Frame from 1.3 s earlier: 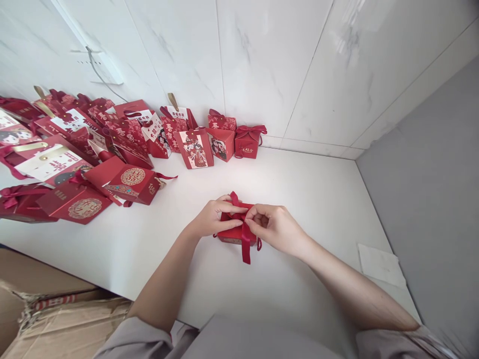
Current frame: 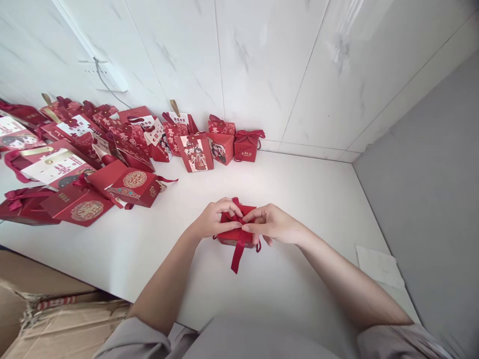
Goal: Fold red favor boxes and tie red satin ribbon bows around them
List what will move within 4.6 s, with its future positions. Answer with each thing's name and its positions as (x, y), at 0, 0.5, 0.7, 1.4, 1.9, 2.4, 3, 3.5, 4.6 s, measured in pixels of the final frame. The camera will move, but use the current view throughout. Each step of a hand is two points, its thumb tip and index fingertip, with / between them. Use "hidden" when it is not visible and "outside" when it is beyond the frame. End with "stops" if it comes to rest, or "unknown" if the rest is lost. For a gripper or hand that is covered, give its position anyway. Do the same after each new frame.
red satin ribbon: (240, 229) (249, 219) (248, 220) (250, 233) (235, 229) (245, 221) (249, 221) (249, 223) (228, 221)
left hand: (241, 225)/(243, 219) (241, 225)/(243, 221) (241, 224)/(246, 222) (234, 207)/(245, 220) (241, 224)/(245, 218) stops
right hand: (245, 229)/(240, 229) (300, 179)/(301, 195) (326, 166)/(332, 146) (248, 230)/(240, 233) (245, 241)/(238, 231) (256, 220)/(264, 223) (261, 232)/(257, 217) (260, 232)/(265, 243) (230, 209)/(220, 209)

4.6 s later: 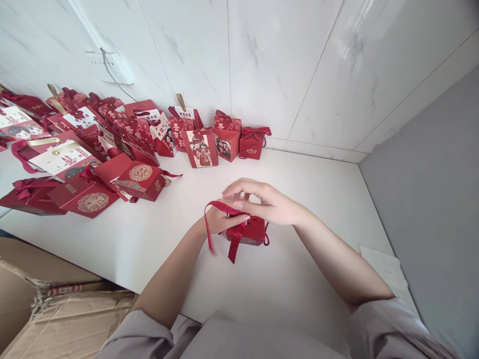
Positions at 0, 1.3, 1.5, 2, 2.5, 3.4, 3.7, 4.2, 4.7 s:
red satin ribbon: (234, 215) (228, 228) (231, 225) (232, 227) (232, 228) (232, 230) stops
left hand: (248, 218)/(250, 217) (246, 218)/(252, 219) (250, 220)/(252, 226) (250, 223)/(255, 225) (250, 227)/(256, 226) (251, 230)/(253, 231) (249, 230)/(254, 228) (249, 229)/(252, 231) (249, 232)/(254, 234)
right hand: (238, 204)/(227, 203) (230, 230)/(237, 217) (251, 196)/(243, 199) (244, 209)/(240, 212) (245, 212)/(239, 214) (243, 214)/(237, 221) (245, 213)/(236, 223) (242, 215)/(231, 220) (243, 216)/(233, 224)

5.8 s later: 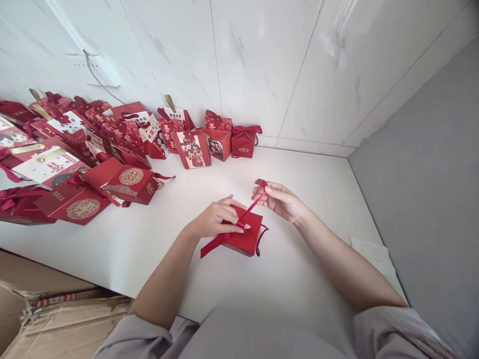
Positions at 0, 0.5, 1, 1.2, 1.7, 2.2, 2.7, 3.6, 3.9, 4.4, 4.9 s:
red favor box with cord handles: (242, 231) (243, 230) (243, 231) (244, 231) (242, 231) (243, 231) (244, 232) (245, 240) (246, 247) stops
red satin ribbon: (239, 222) (240, 216) (239, 218) (240, 218) (238, 222) (240, 222) (241, 221) (243, 231) (245, 237) (247, 232) (247, 234)
left hand: (243, 232)/(249, 228) (242, 229)/(249, 228) (242, 230)/(248, 220) (243, 229)/(248, 220) (245, 229)/(247, 226) (245, 231)/(247, 228) (246, 233)/(247, 226) (246, 242)/(254, 238) (246, 249)/(256, 245) stops
right hand: (265, 187)/(262, 191) (257, 210)/(245, 195) (248, 211)/(245, 213) (246, 210)/(246, 213) (250, 223)/(250, 228) (251, 222)/(251, 228) (251, 224)/(255, 227) (246, 210)/(241, 217) (249, 231)/(253, 231) (264, 219)/(264, 218) (250, 233)/(245, 233)

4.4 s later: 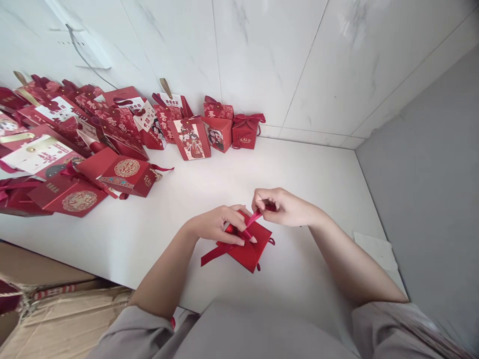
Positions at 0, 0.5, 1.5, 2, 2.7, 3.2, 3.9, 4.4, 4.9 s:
red favor box with cord handles: (246, 243) (246, 244) (243, 221) stops
red satin ribbon: (247, 227) (247, 229) (246, 214) (244, 213) (242, 212) (239, 212) (238, 216) (235, 210) (235, 210)
left hand: (246, 245)/(256, 243) (245, 246)/(258, 240) (245, 221)/(243, 219) (243, 219)/(240, 217) (243, 216)/(235, 216) (239, 212)/(241, 216) (236, 217)/(244, 213) (239, 206)/(243, 216) (239, 205)/(243, 216)
right hand: (265, 214)/(265, 213) (250, 229)/(245, 228) (263, 223)/(268, 220) (257, 216)/(264, 220) (264, 222)/(254, 222) (265, 218)/(250, 225) (263, 221)/(244, 220) (265, 220)/(247, 222) (265, 220)/(252, 228)

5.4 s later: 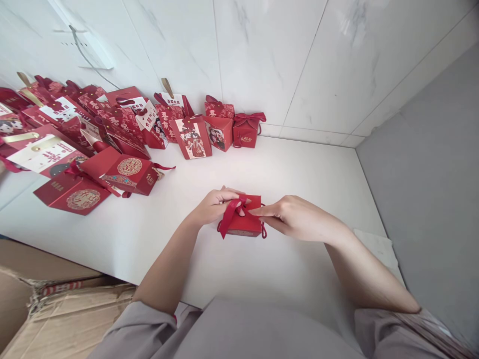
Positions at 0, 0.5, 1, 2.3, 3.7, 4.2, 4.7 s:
left hand: (242, 204)/(244, 214) (241, 205)/(245, 214) (245, 211)/(241, 214) (247, 216)/(237, 214) (235, 205)/(241, 212) stops
right hand: (265, 217)/(253, 224) (266, 216)/(255, 224) (266, 216)/(260, 223) (263, 221)/(255, 223) (256, 233)/(267, 243) stops

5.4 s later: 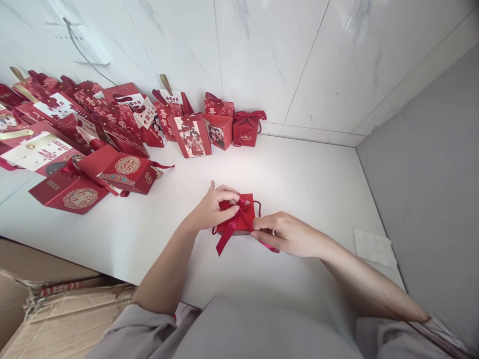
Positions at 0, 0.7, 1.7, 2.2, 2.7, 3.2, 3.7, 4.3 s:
red favor box with cord handles: (237, 215) (236, 214) (237, 215) (238, 217) (238, 215) (231, 215) (226, 227) (227, 229)
red satin ribbon: (239, 212) (230, 223) (231, 227) (239, 216) (243, 208) (240, 208) (237, 218) (236, 218)
left hand: (238, 208)/(238, 211) (241, 207)/(243, 208) (243, 214)/(246, 203) (229, 204)/(243, 212) (236, 206)/(235, 212) (232, 211)/(233, 213) (227, 217)/(230, 224) (231, 210)/(231, 219)
right hand: (257, 234)/(267, 245) (237, 241)/(238, 244) (247, 216)/(235, 214) (251, 212)/(243, 218) (258, 212)/(253, 203) (253, 211)/(253, 216) (250, 220)/(251, 225) (251, 222)/(254, 227)

